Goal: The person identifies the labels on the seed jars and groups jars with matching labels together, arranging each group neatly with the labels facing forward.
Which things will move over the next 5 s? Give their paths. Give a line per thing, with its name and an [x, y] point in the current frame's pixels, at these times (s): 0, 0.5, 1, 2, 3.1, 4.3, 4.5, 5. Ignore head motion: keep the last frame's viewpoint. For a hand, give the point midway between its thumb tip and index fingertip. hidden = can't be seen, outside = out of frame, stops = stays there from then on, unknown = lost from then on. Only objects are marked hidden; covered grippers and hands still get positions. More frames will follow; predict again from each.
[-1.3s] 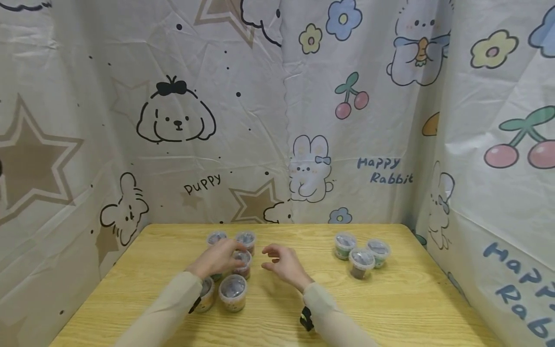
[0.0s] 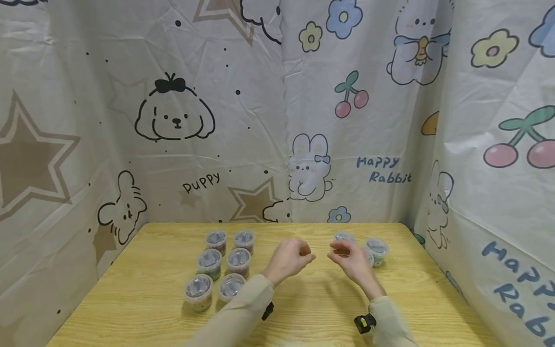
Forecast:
seed jar with yellow label: [369, 257] [369, 257] [369, 257] [349, 266] [331, 262] [312, 257] [307, 253] [304, 252]
left hand: [311, 255] [324, 254] [339, 259] [344, 267] [327, 259] [307, 248] [307, 251] [305, 252]
right hand: [327, 247] [357, 243] [372, 249] [355, 258] [337, 258] [317, 253] [313, 249] [311, 249]

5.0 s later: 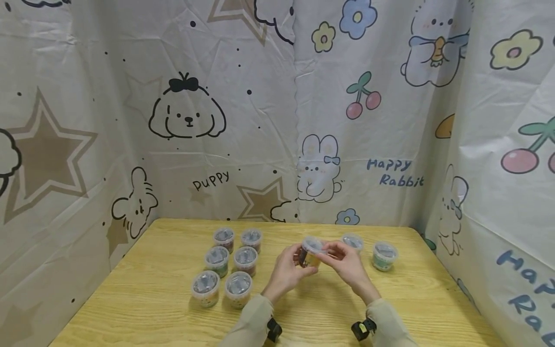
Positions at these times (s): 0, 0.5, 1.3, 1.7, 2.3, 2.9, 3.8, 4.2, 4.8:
seed jar with yellow label: [311, 253] [313, 253] [308, 252] [307, 254] [304, 254] [291, 269] [271, 290] stops
left hand: [312, 254] [312, 254] [309, 251] [309, 252] [306, 252] [294, 267] [271, 286] [267, 263] [253, 256]
right hand: [318, 250] [320, 251] [315, 249] [316, 251] [313, 252] [298, 269] [278, 292] [272, 279] [257, 258]

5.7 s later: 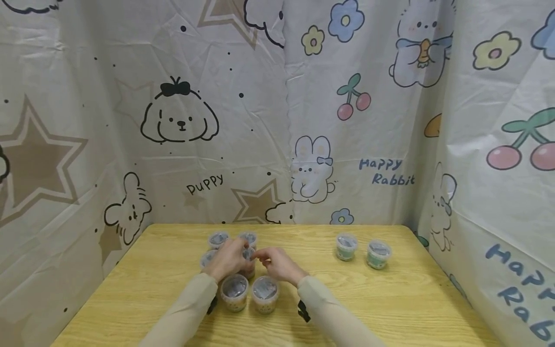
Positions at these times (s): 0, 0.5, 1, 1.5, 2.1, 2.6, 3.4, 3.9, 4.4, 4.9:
seed jar with pink label: [247, 258] [259, 252] [265, 250] [268, 242] stops
left hand: [252, 256] [264, 245] [268, 244] [271, 236] [268, 237] [263, 237] [283, 229] [313, 232] [331, 236] [334, 246]
right hand: [258, 258] [263, 251] [271, 249] [273, 245] [275, 247] [276, 245] [295, 239] [326, 240] [352, 235] [351, 241]

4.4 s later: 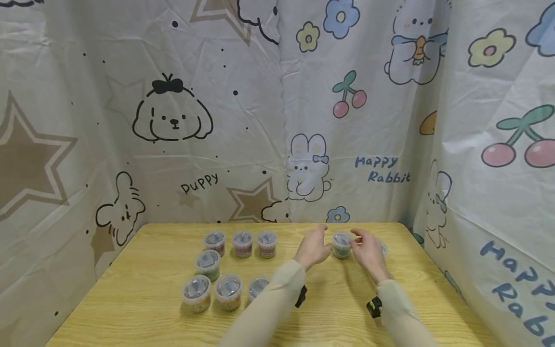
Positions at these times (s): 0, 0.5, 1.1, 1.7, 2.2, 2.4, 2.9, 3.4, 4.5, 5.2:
seed jar with green label: [342, 244] [342, 245] [336, 246] [333, 242] [323, 242] [320, 242] [313, 241] [310, 240] [281, 234] [252, 239]
left hand: [327, 234] [330, 245] [332, 253] [331, 249] [319, 239] [318, 240] [315, 240] [312, 239] [280, 227] [250, 241]
right hand: [348, 234] [347, 240] [338, 250] [335, 247] [332, 243] [331, 242] [325, 237] [321, 234] [290, 234] [260, 240]

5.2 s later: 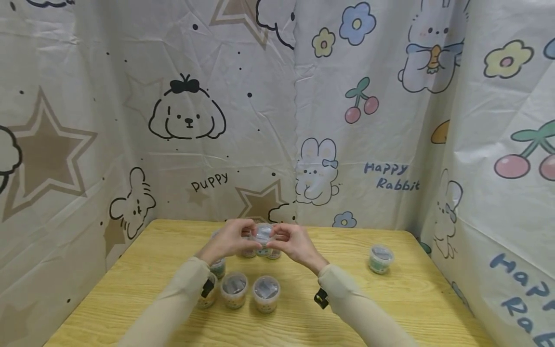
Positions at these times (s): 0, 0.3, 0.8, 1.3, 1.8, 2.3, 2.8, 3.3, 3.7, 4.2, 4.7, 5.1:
seed jar with green label: [263, 238] [254, 242] [251, 249] [248, 257] stops
left hand: [258, 240] [250, 243] [244, 249] [238, 260] [238, 263] [239, 263] [255, 252] [286, 251] [307, 254] [326, 249] [346, 251] [363, 257]
right hand: [268, 240] [262, 243] [256, 249] [252, 259] [251, 262] [251, 260] [268, 252] [296, 251] [319, 251] [344, 251] [368, 248] [388, 249]

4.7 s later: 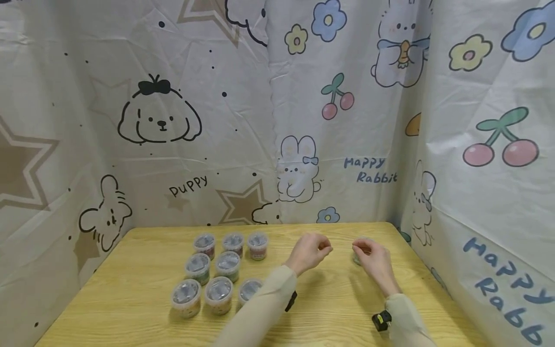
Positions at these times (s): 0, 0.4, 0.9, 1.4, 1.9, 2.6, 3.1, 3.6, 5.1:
seed jar with green label: [357, 256] [357, 256] [359, 252] [348, 254] [331, 253] [318, 249] [310, 247] [310, 246] [298, 246]
left hand: [330, 247] [346, 251] [352, 256] [346, 257] [331, 254] [317, 246] [309, 244] [310, 242] [299, 241]
right hand: [351, 242] [369, 242] [359, 253] [351, 255] [336, 254] [323, 246] [318, 244] [319, 242] [308, 240]

